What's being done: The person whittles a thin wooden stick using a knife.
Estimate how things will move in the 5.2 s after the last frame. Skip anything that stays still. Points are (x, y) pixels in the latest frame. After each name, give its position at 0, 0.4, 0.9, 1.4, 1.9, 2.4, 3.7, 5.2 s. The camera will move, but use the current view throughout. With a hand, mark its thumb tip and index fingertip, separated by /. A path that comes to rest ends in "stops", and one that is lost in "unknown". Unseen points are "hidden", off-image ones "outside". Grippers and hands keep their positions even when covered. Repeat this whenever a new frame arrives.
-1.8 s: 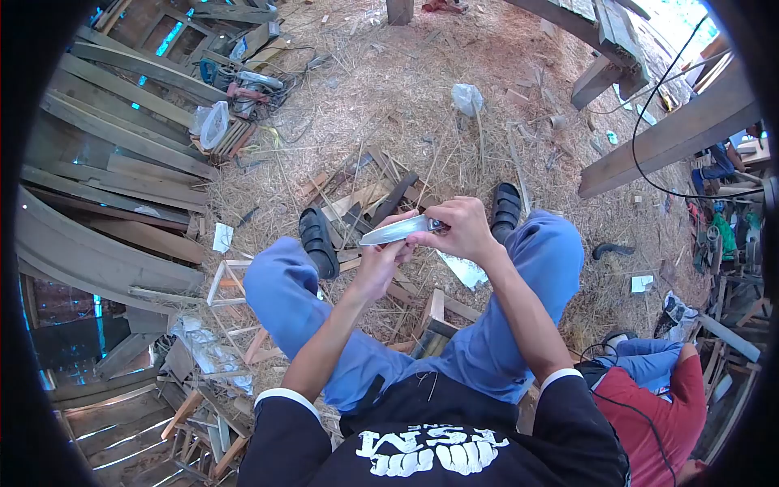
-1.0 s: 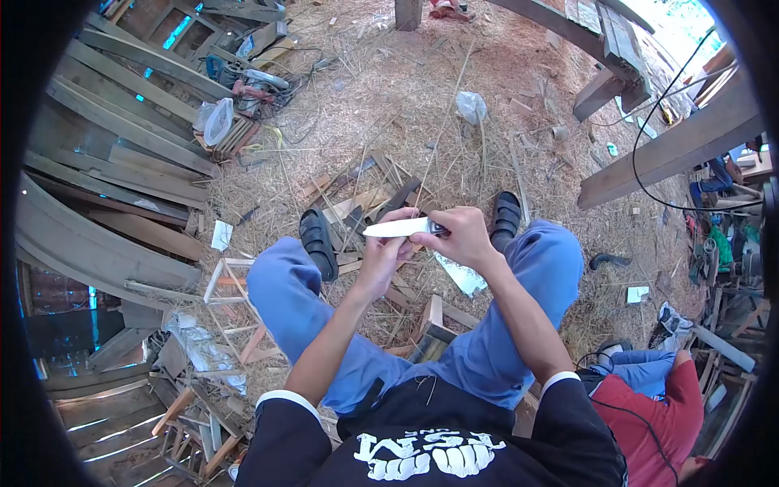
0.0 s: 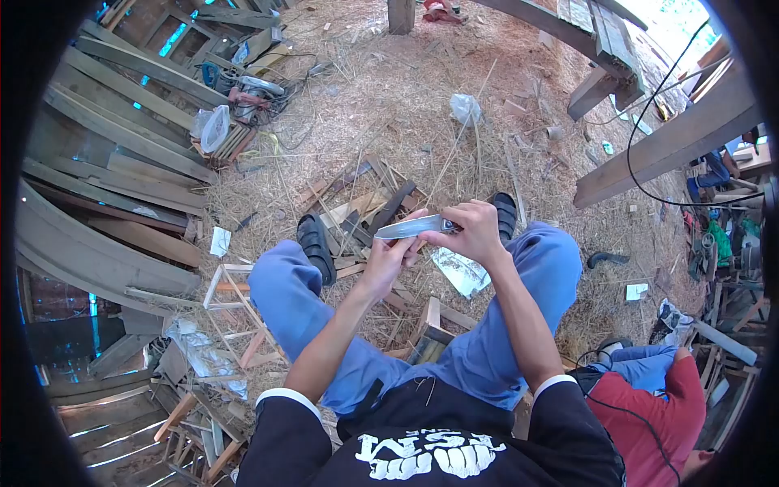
knife with steel blade and dark handle: (427, 224) (455, 181) (412, 226) (423, 234) (446, 167) (399, 223) (421, 225) (405, 237)
thin wooden stick: (453, 151) (441, 172) (420, 160) (451, 167) (433, 171) (404, 172) (435, 171) (430, 179)
left hand: (419, 233)/(424, 212) (410, 242)/(418, 223) (396, 236)/(399, 213) (411, 243)/(418, 220) (397, 246)/(407, 225) (386, 232)/(391, 212) (407, 238)/(413, 215) (402, 240)/(408, 221)
right hand: (423, 237)/(442, 220) (448, 191)/(468, 196) (408, 240)/(433, 228) (418, 249)/(446, 236) (437, 178)/(462, 187) (396, 238)/(421, 224) (417, 241)/(448, 227) (405, 250)/(429, 234)

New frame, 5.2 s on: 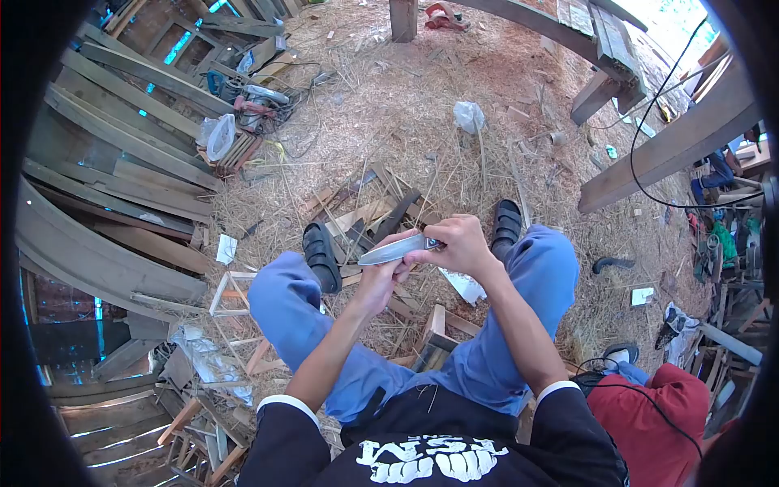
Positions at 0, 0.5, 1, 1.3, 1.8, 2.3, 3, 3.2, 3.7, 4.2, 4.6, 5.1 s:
knife with steel blade and dark handle: (409, 246) (467, 179) (407, 243) (423, 234) (444, 210) (413, 243) (429, 220) (427, 221) (434, 236) (429, 234) (445, 218) (446, 217)
thin wooden stick: (433, 189) (454, 190) (435, 181) (442, 185) (449, 180) (442, 184) (438, 178) (436, 176) (464, 173) (459, 171) (438, 184) (437, 182)
left hand: (406, 249)/(412, 230) (416, 263)/(425, 248) (408, 248)/(411, 227) (411, 251)/(419, 245) (413, 250)/(419, 232) (408, 248)/(413, 227) (420, 238)/(428, 230) (419, 234)/(427, 232) (426, 246)/(432, 227) (418, 241)/(426, 244) (410, 242)/(420, 228) (410, 241)/(418, 229)
right hand: (409, 259)/(433, 244) (455, 195)/(478, 202) (407, 257)/(432, 244) (420, 250)/(442, 237) (440, 223)/(463, 222) (412, 258)/(436, 244) (426, 228)/(442, 224) (421, 233)/(436, 228) (430, 251)/(449, 239) (425, 249)/(455, 238) (437, 232)/(466, 227) (438, 231)/(465, 228)

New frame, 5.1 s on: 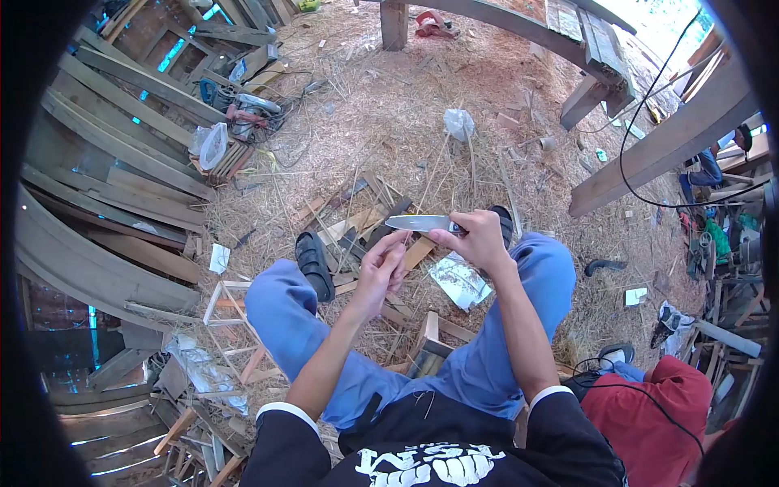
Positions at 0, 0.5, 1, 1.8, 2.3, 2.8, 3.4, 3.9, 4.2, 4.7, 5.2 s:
knife with steel blade and dark handle: (437, 223) (420, 241) (467, 185) (427, 226) (416, 237) (435, 211) (413, 239) (411, 242) (421, 232) (429, 225) (417, 237)
right hand: (429, 237)/(456, 234) (416, 253)/(441, 244) (456, 195)/(470, 207) (420, 238)/(445, 236) (412, 250)/(439, 244) (422, 227)/(446, 228) (411, 250)/(436, 244) (410, 256)/(433, 245) (416, 247)/(442, 240) (426, 238)/(445, 232) (417, 248)/(440, 241)

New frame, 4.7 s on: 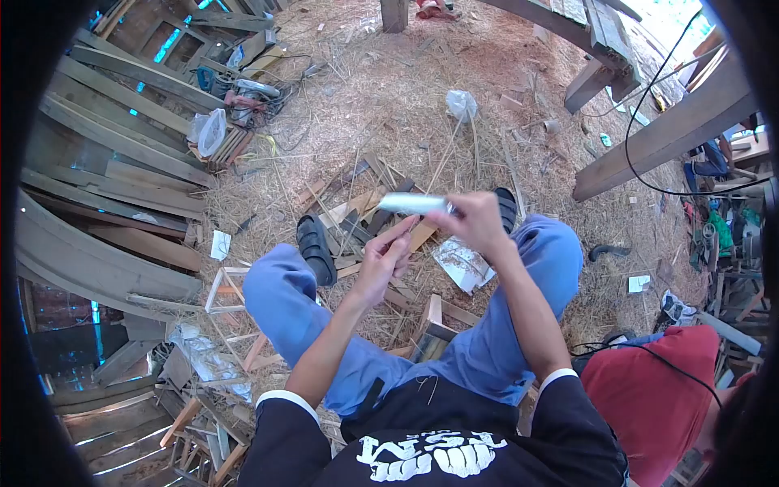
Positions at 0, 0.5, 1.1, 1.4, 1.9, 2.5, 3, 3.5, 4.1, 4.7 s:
knife with steel blade and dark handle: (432, 205) (421, 217) (415, 232) (418, 229) (433, 206) (419, 228) (433, 207) (418, 232) (425, 218) (437, 203)
left hand: (409, 237)/(415, 216) (402, 232)/(410, 216) (405, 234)/(415, 229) (407, 239)/(414, 219) (402, 235)/(411, 227) (407, 238)/(415, 224) (404, 237)/(414, 228) (404, 240)/(411, 241) (404, 241)/(413, 220) (406, 240)/(414, 217)
right hand: (429, 217)/(449, 211) (420, 228)/(443, 221) (416, 246)/(438, 234) (417, 243)/(441, 234) (427, 218)/(451, 216) (415, 244)/(443, 232) (424, 221)/(452, 217) (415, 242)/(444, 229) (422, 232)/(450, 223) (426, 223)/(454, 218)

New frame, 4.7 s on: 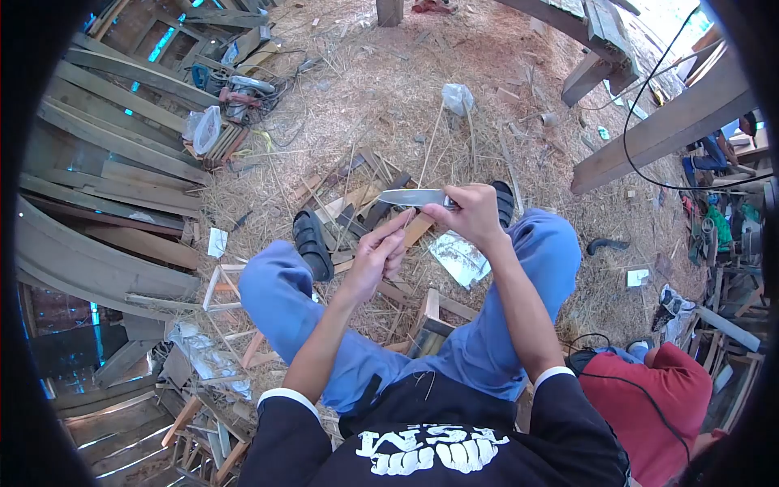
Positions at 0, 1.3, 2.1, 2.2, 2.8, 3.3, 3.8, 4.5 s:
knife with steel blade and dark handle: (432, 197) (417, 215) (426, 203) (420, 209) (423, 198) (415, 208) (412, 213) (424, 199)
left hand: (400, 235)/(408, 212) (398, 227)/(402, 229) (404, 223)/(408, 228) (405, 229)/(414, 227) (402, 226)/(413, 211) (399, 224)/(407, 200) (399, 219)/(406, 194) (404, 219)/(410, 198)
right hand: (421, 217)/(449, 212) (411, 229)/(439, 219) (415, 217)/(442, 211) (411, 225)/(437, 216) (411, 216)/(436, 210) (405, 223)/(432, 217) (405, 226)/(434, 219) (414, 211)/(439, 209)

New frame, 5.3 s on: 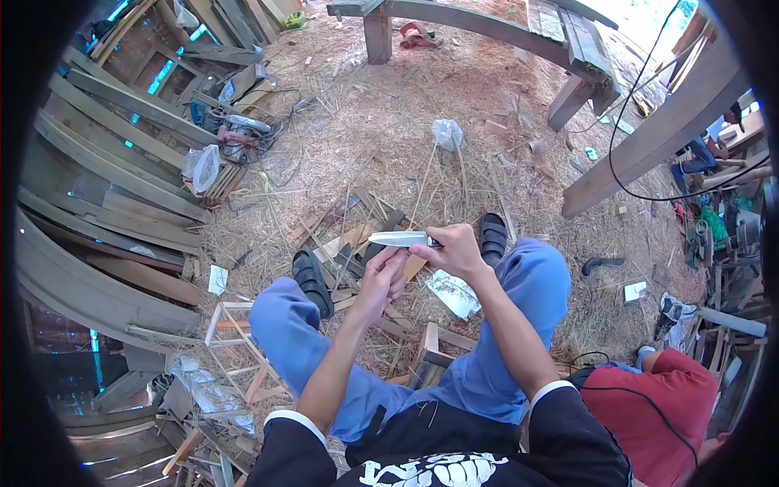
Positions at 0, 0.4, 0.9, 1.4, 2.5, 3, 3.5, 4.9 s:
knife with steel blade and dark handle: (417, 239) (416, 238) (413, 242) (409, 252) (424, 243) (451, 225) (437, 237) (468, 205)
thin wooden stick: (420, 197) (415, 203) (416, 205) (421, 206) (416, 204) (423, 202) (408, 207) (416, 223)
left hand: (401, 253)/(409, 236) (400, 250)/(408, 233) (392, 256)/(403, 245) (394, 258)/(405, 246) (388, 262)/(399, 260) (389, 270)/(398, 250) (391, 258)/(396, 241) (390, 275)/(400, 260)
right hand: (409, 252)/(433, 247) (407, 252)/(431, 245) (407, 255)/(432, 248) (402, 268)/(426, 259) (416, 256)/(443, 246) (442, 235)/(475, 239) (430, 250)/(461, 248) (460, 214)/(485, 228)

